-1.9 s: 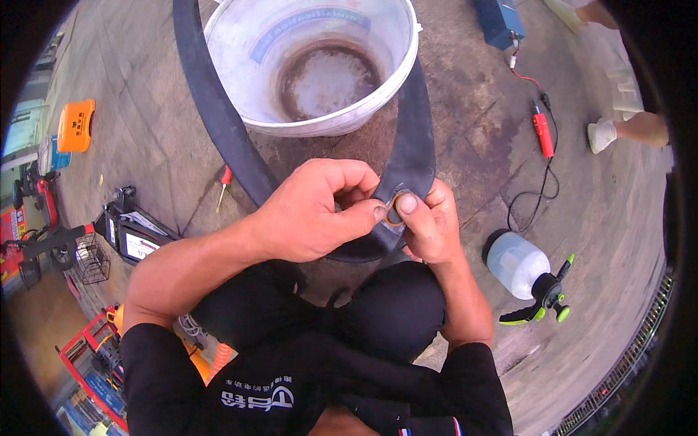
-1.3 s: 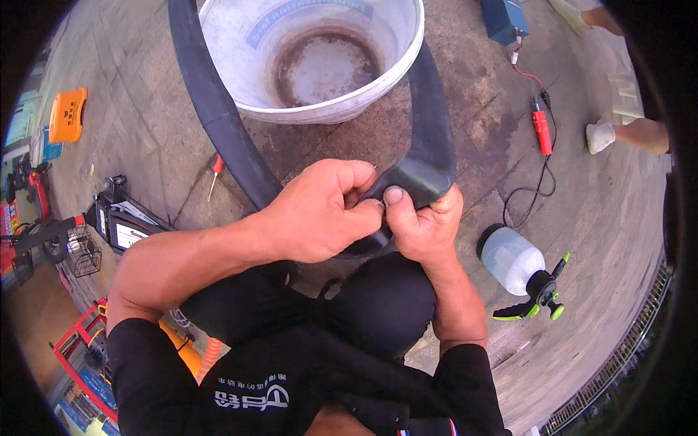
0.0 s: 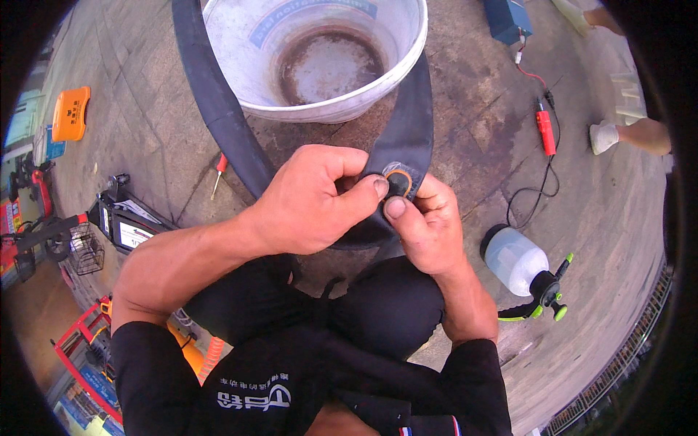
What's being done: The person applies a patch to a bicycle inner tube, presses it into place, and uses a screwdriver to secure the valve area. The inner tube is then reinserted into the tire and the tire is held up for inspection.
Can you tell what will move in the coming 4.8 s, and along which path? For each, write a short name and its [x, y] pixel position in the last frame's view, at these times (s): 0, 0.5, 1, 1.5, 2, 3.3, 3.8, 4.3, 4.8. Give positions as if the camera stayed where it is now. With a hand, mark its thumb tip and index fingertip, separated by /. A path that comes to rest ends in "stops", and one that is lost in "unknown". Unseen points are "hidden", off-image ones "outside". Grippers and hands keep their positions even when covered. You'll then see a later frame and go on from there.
black bicycle inner tube: [404, 153] [397, 147] [385, 164] [406, 171] [391, 158] [416, 170] [433, 165] [420, 167] [427, 164]
left hand: [378, 187]/[376, 199] [389, 176]/[388, 175] [371, 217]/[371, 223] [372, 220]/[377, 230] [372, 207]/[385, 207] [375, 217]/[369, 219] [380, 211]/[360, 211] [376, 210]/[371, 205] [380, 208]/[370, 209]
right hand: [386, 203]/[373, 183] [378, 195]/[371, 188] [381, 197]/[372, 181] [389, 197]/[378, 169] [391, 181]/[370, 184] [389, 194]/[380, 190] [399, 182]/[394, 177] [388, 196]/[383, 190] [397, 187]/[392, 176]

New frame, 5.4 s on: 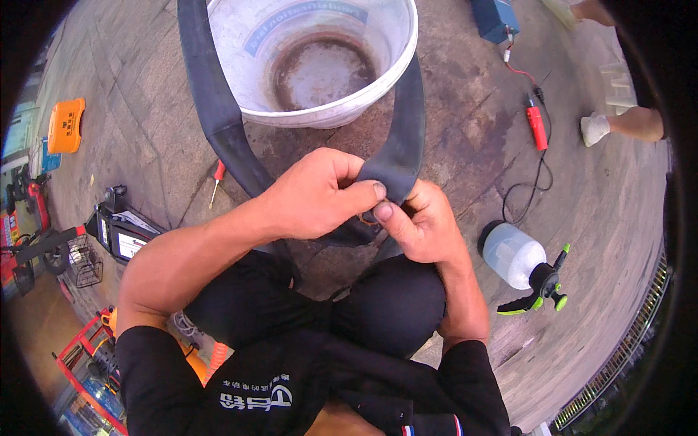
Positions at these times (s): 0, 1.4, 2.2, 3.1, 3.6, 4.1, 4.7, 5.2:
black bicycle inner tube: [395, 169] [392, 156] [396, 158] [384, 150] [385, 135] [403, 154] [405, 158] [385, 178]
left hand: [380, 193]/[385, 200] [378, 199]/[386, 201] [374, 200]/[386, 196] [389, 182]/[392, 185] [385, 167]/[390, 171] [370, 178]/[357, 191] [375, 193]/[371, 195] [374, 211]/[381, 196]
right hand: [377, 207]/[362, 187] [388, 196]/[371, 184] [385, 213]/[370, 197] [374, 201]/[370, 197] [377, 188]/[372, 188] [388, 175]/[373, 166] [415, 166]/[387, 166] [428, 153]/[386, 170]

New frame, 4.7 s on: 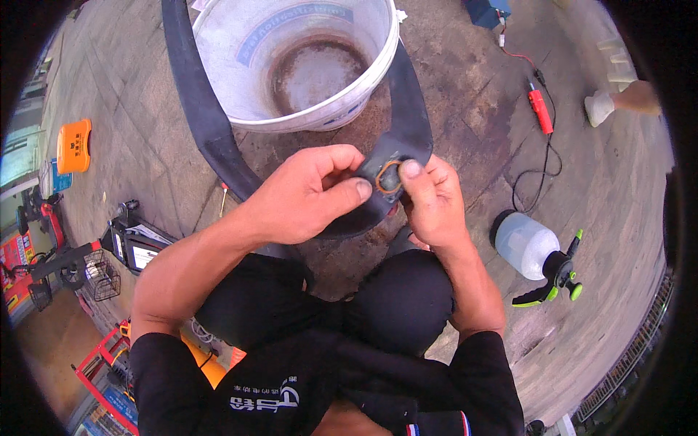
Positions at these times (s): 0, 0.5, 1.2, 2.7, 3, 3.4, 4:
black bicycle inner tube: [395, 153] [376, 174] [348, 137] [312, 89] [310, 89] [313, 102] [329, 106]
small metal valve core: hidden hidden [376, 168] [355, 152] [351, 154] [350, 159] hidden
left hand: [367, 190]/[364, 192] [366, 209]/[374, 193] [343, 178]/[351, 132] [308, 102]/[330, 99] [314, 103]/[339, 98] [344, 165]/[343, 144] [332, 149]/[342, 141]
right hand: [405, 160]/[379, 162] [417, 145]/[379, 167] [381, 173]/[379, 163] [359, 163]/[361, 143] [355, 164]/[355, 148] [360, 165]/[362, 154] [403, 163]/[403, 150]

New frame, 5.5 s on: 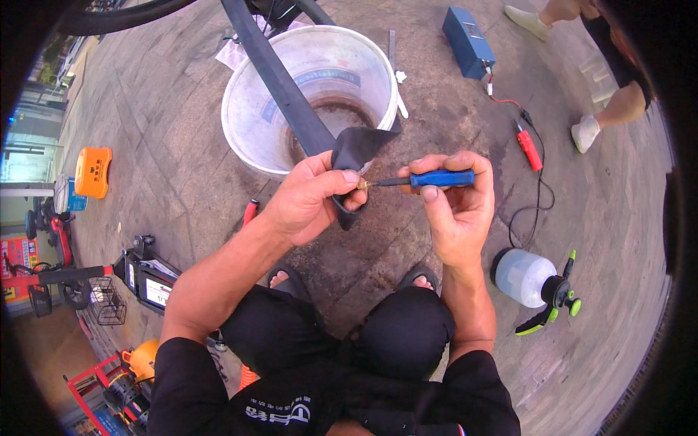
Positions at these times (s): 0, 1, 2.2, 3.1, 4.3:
black bicycle inner tube: [333, 147] [333, 150] [329, 153] [333, 160] [344, 159]
blue-handled screwdriver: [428, 180] [424, 199] [436, 206] stops
left hand: [353, 174]/[355, 170] [362, 189]/[360, 180] [381, 200]/[375, 194] [382, 208]/[378, 202] [378, 209]/[376, 197]
right hand: [424, 188]/[448, 160] [431, 204]/[438, 188] [438, 213]/[445, 197] [440, 212]/[448, 201] [432, 220]/[440, 202]

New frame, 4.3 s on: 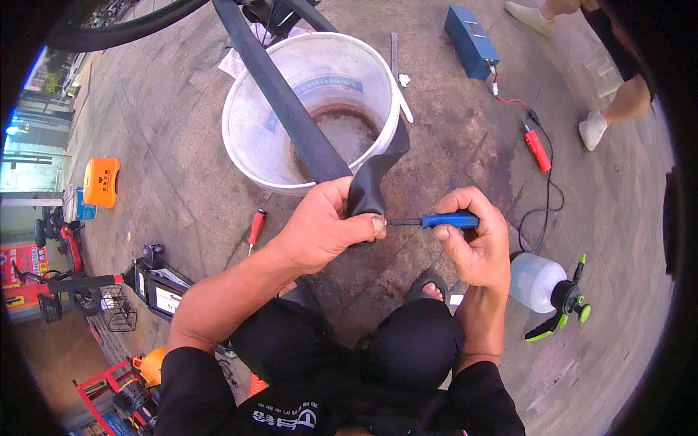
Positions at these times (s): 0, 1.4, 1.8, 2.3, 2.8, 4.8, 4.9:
black bicycle inner tube: [344, 172] [441, 182] [488, 181] [469, 123] [397, 90] [232, 109] [241, 110]
blue-handled screwdriver: [438, 221] [472, 321] [472, 340] [486, 307] [503, 289] hidden hidden
left hand: [380, 223]/[378, 210] [328, 205]/[336, 172] [317, 215]/[336, 156] [310, 165]/[326, 127] [456, 113]/[422, 69] [206, 157]/[218, 137] [214, 158]/[227, 140]
right hand: [435, 232]/[444, 214] [469, 323]/[474, 321] [468, 342]/[473, 343] [482, 311]/[487, 311] [484, 330]/[490, 318] [274, 110]/[282, 101] [284, 108]/[291, 101]

